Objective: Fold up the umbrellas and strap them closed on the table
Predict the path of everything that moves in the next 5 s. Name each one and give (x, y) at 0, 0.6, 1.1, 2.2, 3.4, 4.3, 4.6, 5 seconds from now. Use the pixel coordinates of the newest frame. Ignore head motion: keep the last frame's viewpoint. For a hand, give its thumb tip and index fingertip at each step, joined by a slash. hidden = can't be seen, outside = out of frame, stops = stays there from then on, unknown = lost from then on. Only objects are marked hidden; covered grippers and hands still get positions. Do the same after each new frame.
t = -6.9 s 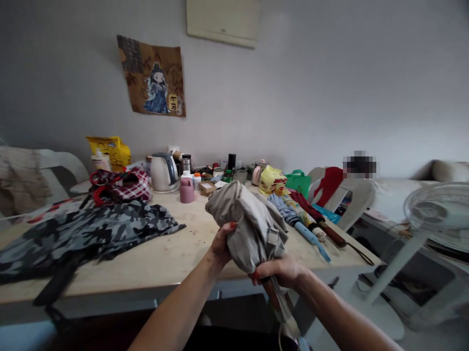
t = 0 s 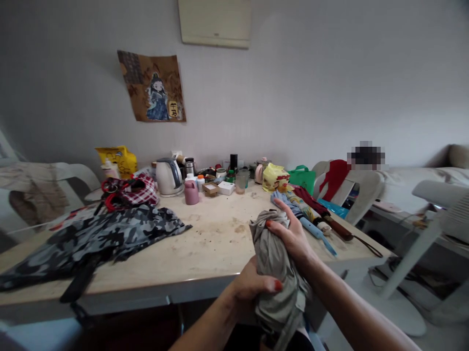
beige folding umbrella with wooden handle: (277, 275) (273, 265) (269, 264) (268, 255) (263, 261) (250, 258) (261, 257) (266, 253)
left hand: (283, 290)/(289, 262) (281, 280)/(277, 257) (275, 277)/(271, 252) (262, 275)/(249, 228) (268, 284)/(262, 238) (253, 266)/(266, 254) (270, 269)/(271, 253) (275, 266)/(271, 249)
right hand: (267, 220)/(274, 199) (261, 224)/(283, 192) (280, 202)/(277, 193) (275, 222)/(286, 222) (285, 235)/(283, 228) (286, 204)/(270, 195) (266, 233)/(250, 215) (259, 213)/(272, 193)

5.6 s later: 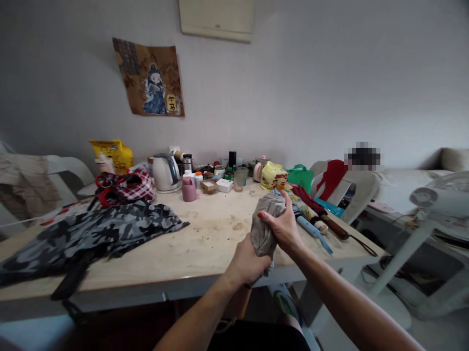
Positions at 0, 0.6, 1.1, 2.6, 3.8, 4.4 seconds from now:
beige folding umbrella with wooden handle: (262, 244) (263, 234) (264, 234) (263, 245) (261, 248) (268, 250)
left hand: (269, 260)/(266, 243) (268, 252)/(267, 232) (272, 255)/(244, 214) (276, 263)/(269, 250) (236, 254)/(251, 257) (261, 265)/(264, 234)
right hand: (260, 207)/(280, 189) (274, 186)/(277, 181) (274, 194)/(275, 191) (260, 206)/(264, 202) (264, 204)/(264, 199) (267, 215)/(266, 207)

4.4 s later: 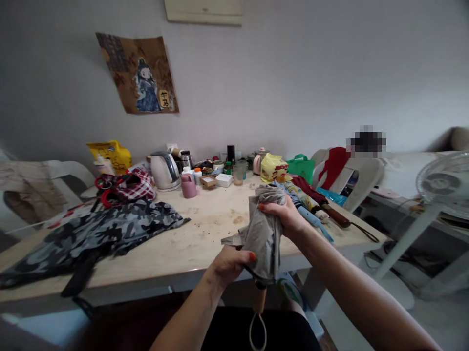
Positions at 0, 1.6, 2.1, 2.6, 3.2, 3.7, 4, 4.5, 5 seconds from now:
beige folding umbrella with wooden handle: (263, 242) (259, 247) (264, 250) (242, 232) (244, 234) (244, 235) (244, 238) (264, 257) (240, 240)
left hand: (256, 257)/(261, 227) (252, 233)/(265, 240) (259, 242)/(268, 243) (238, 226)/(244, 227) (241, 231)/(245, 227) (246, 238)/(249, 231) (245, 240)/(249, 233) (269, 256)/(269, 242) (248, 246)/(255, 240)
right hand: (260, 207)/(261, 199) (255, 202)/(256, 199) (262, 197)/(256, 191) (269, 240)/(265, 245) (274, 232)/(268, 234) (261, 237)/(266, 223) (268, 243)/(257, 247) (250, 211)/(263, 175) (258, 227)/(252, 204)

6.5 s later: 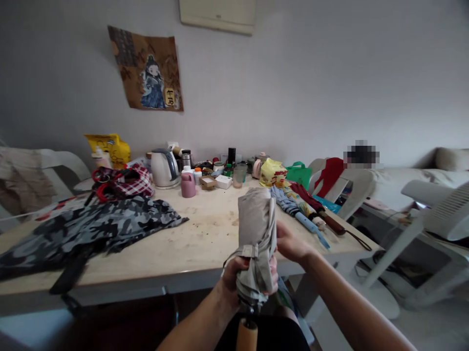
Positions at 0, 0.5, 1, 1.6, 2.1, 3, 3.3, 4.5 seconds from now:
beige folding umbrella with wooden handle: (256, 250) (257, 263) (258, 283) (255, 262) (252, 259) (244, 246) (249, 247) (253, 241)

